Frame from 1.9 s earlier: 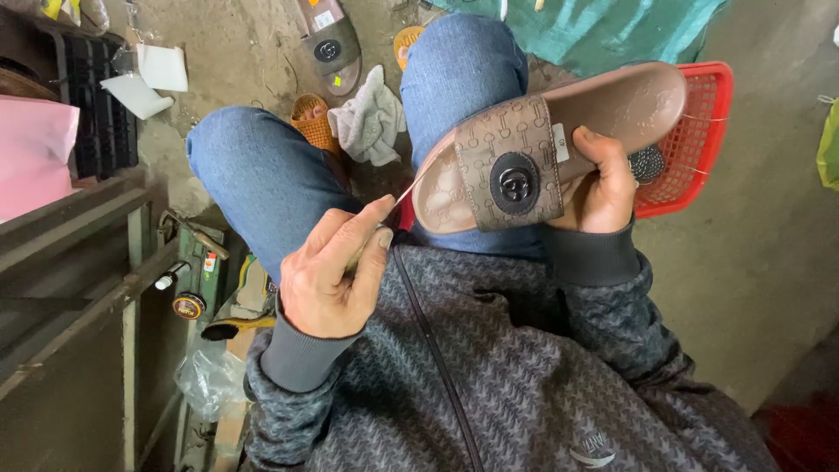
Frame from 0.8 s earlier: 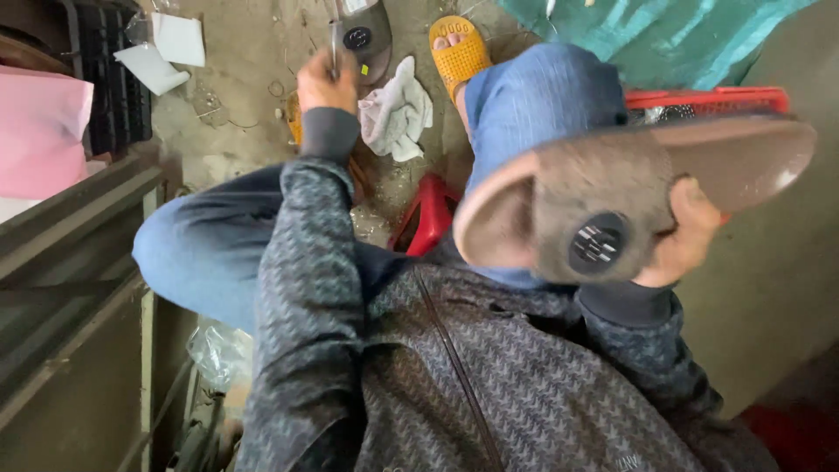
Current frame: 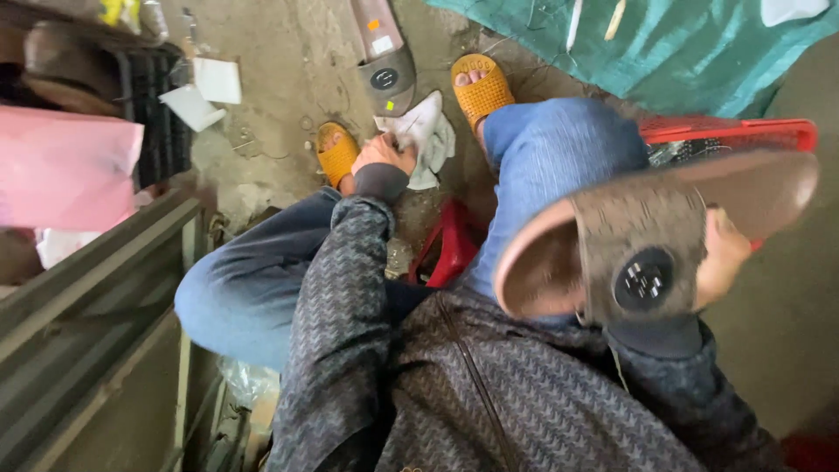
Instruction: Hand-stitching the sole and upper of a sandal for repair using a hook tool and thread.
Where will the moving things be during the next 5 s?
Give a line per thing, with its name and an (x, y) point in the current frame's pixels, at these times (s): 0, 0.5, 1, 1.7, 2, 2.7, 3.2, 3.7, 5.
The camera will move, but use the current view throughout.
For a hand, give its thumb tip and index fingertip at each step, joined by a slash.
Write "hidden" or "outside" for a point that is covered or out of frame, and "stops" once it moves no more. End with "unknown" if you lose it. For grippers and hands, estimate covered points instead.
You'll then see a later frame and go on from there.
brown slide sandal: (655, 236) (628, 226) (615, 207) (643, 216) (822, 335) (714, 246) (616, 224) (624, 224) (646, 296)
wooden-handled hook awl: (383, 160) (411, 174) (469, 204) (562, 282) (624, 334) (503, 350) (452, 307) (498, 287) (469, 285)
white towel: (422, 135) (439, 315) (481, 204) (372, 186) (543, 188) (498, 188) (535, 174) stops
left hand: (407, 150)/(398, 149) (435, 346)/(434, 340) (506, 198)/(499, 188) (342, 244)/(350, 220) (604, 316)/(668, 291) (506, 347)/(520, 334) (443, 345)/(455, 311) (484, 319)/(509, 288) (464, 302)/(501, 263)
right hand: (613, 68)/(588, 48) (690, 193)/(630, 147) (637, 208)/(626, 179) outside/(821, 224) outside (667, 257)/(783, 235) (641, 199)/(617, 193) (674, 205)/(642, 189) (652, 310)/(663, 250)

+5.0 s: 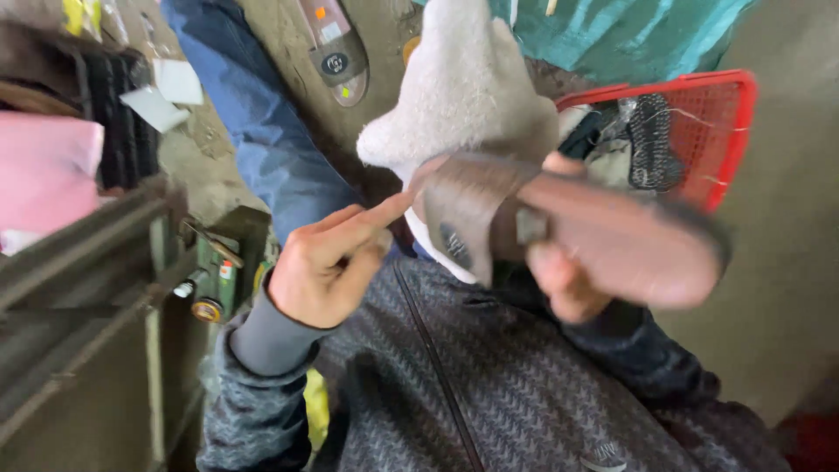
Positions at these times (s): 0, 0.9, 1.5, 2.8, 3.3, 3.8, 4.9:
brown slide sandal: (557, 226) (466, 285) (443, 310) (344, 287) stops
wooden-handled hook awl: (380, 226) (375, 206) (347, 242) (270, 257) (264, 259) (257, 262) (257, 262)
black thread: hidden (471, 234) (471, 234) (471, 234) (433, 201) (395, 167) (400, 189)
left hand: (373, 241)/(404, 198) (378, 212)/(397, 192) (357, 246)/(371, 226) (280, 250)/(289, 230) (281, 193)/(322, 132) (198, 219)/(219, 208) (202, 275)/(194, 260)
right hand: (568, 242)/(568, 178) (467, 279)/(474, 253) (445, 314)/(436, 295) (365, 304)/(333, 286) (318, 288)/(289, 268) (731, 87)/(688, 75) (543, 170)/(537, 136)

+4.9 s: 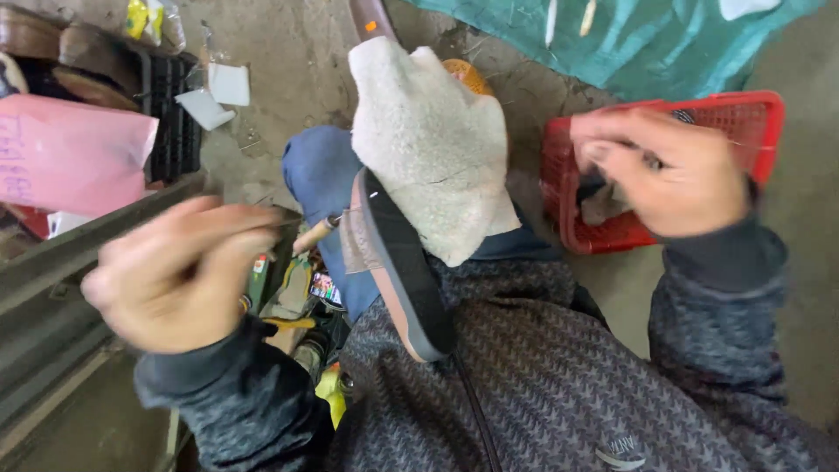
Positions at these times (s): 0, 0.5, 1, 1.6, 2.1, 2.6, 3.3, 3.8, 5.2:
wooden-handled hook awl: (321, 229) (321, 229) (321, 229) (332, 223) (332, 230) (275, 263) (277, 255) (165, 288) (222, 377)
black thread: (439, 181) (400, 212) (421, 164) (419, 158) (414, 168) (446, 188) (421, 173) (319, 245) (439, 182)
left hand: (285, 224)/(277, 212) (325, 211)/(330, 204) (309, 195)/(317, 184) (332, 228)/(348, 214) (364, 236)/(334, 234) (296, 257)/(287, 257) (308, 237)/(312, 249) (194, 263)/(206, 295) (252, 352)/(257, 349)
right hand: (598, 152)/(592, 120) (441, 225)/(425, 215) (446, 191)/(432, 181) (408, 207)/(367, 186) (410, 198)/(356, 196) (447, 192)/(403, 134) (402, 301)/(401, 200) (403, 299)/(406, 193) (570, 139)/(554, 129)

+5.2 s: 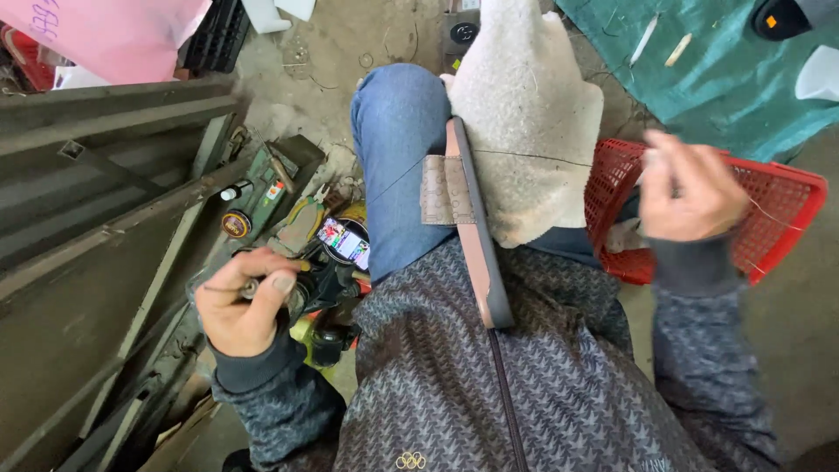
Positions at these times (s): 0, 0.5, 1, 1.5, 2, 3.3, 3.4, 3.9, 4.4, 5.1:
brown slide sandal: (472, 220) (472, 220) (472, 220) (476, 219) (475, 225) (636, 149) (647, 141) (632, 147) stops
wooden-handled hook awl: (256, 286) (324, 346) (356, 331) (388, 316) (420, 301) (473, 154) (475, 145) (534, 131) (539, 125) (541, 122)
black thread: (524, 156) (411, 269) (544, 233) (529, 98) stops
left hand: (289, 270)/(293, 270) (368, 348)/(367, 331) (282, 263)/(309, 274) (366, 283)/(374, 293) (460, 295)/(463, 299) (466, 170)/(482, 141) (472, 161)/(485, 132) (494, 161)/(521, 135) (502, 158)/(531, 126) (501, 159)/(529, 125)
right hand: (665, 153)/(651, 138) (505, 169)/(524, 191) (592, 280)/(589, 288) (500, 250)/(466, 261) (490, 275)/(471, 250) (733, 128)/(667, 113) (753, 107)/(687, 125) (729, 122)/(697, 162) (724, 124)/(675, 113) (723, 128)/(668, 93)

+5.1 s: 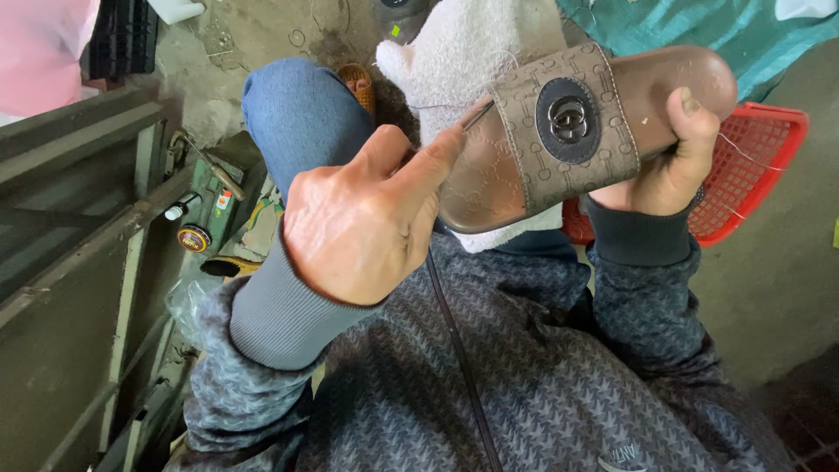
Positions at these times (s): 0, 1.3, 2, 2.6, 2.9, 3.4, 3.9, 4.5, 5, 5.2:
brown slide sandal: (579, 134) (592, 146) (625, 250) (638, 234) (616, 233) (462, 265) (438, 246) stops
wooden-handled hook awl: (467, 125) (449, 131) (429, 154) (414, 171) (376, 200) (323, 240) (348, 228) (370, 214) (385, 195) (381, 203)
black thread: (439, 106) (439, 106) (439, 106) (439, 106) (439, 106) (439, 106) (497, 230) (456, 198) (442, 175) (440, 178)
left hand: (426, 174)/(454, 130) (408, 172)/(443, 134) (381, 186)/(410, 162) (413, 164)/(441, 150) (407, 183)/(411, 167) (329, 246)/(335, 219) (345, 231)/(357, 222) (364, 220)/(375, 212) (371, 207)/(388, 191) (377, 218)/(394, 193)
right hand: (682, 101)/(619, 59) (642, 174)/(616, 82) (561, 286)/(539, 218) (546, 260)/(539, 228) (526, 264)/(521, 237) (447, 321)/(404, 316) (550, 217)/(540, 197) (460, 216)/(465, 214) (455, 189)/(445, 168) (452, 195)/(439, 169)

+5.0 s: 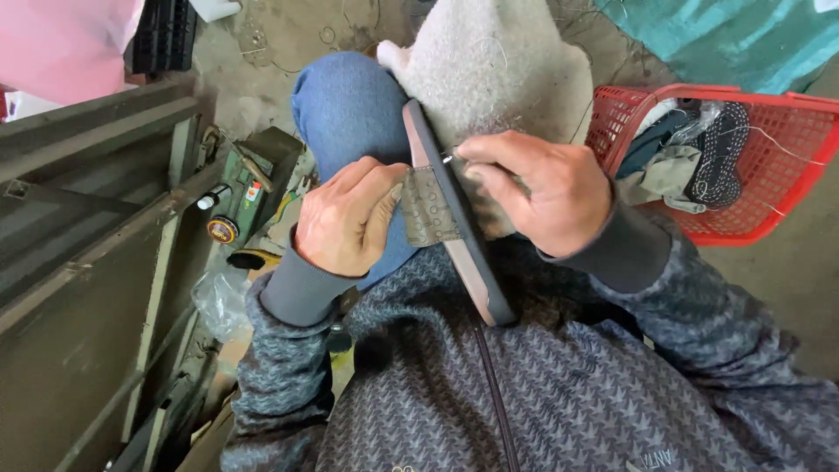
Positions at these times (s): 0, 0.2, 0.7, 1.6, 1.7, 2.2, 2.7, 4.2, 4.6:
brown slide sandal: (452, 212) (452, 212) (447, 182) (393, 203) (393, 203) (393, 203) (396, 194) (615, 148) (616, 149)
wooden-handled hook awl: (404, 177) (399, 184) (378, 193) (330, 192) (331, 194) (316, 200) (318, 193) (496, 119) (510, 117)
black thread: (461, 152) (457, 163) (443, 180) (404, 170) (401, 169) (384, 179) (426, 168) hidden hidden
left hand: (389, 188)/(407, 174) (395, 199)/(413, 175) (409, 210)/(359, 209) (344, 201)/(311, 219) (344, 203)/(316, 219) (321, 213)/(331, 204) (355, 189)/(350, 200) (470, 127)/(475, 123) (486, 126)/(484, 127)
right hand: (474, 171)/(465, 149) (471, 178)/(458, 151) (470, 171)/(458, 124) (515, 212)/(502, 238) (462, 196)/(453, 204) (375, 157)/(384, 161) (464, 180)/(433, 153) (707, 188)/(668, 85) (710, 194)/(674, 89)

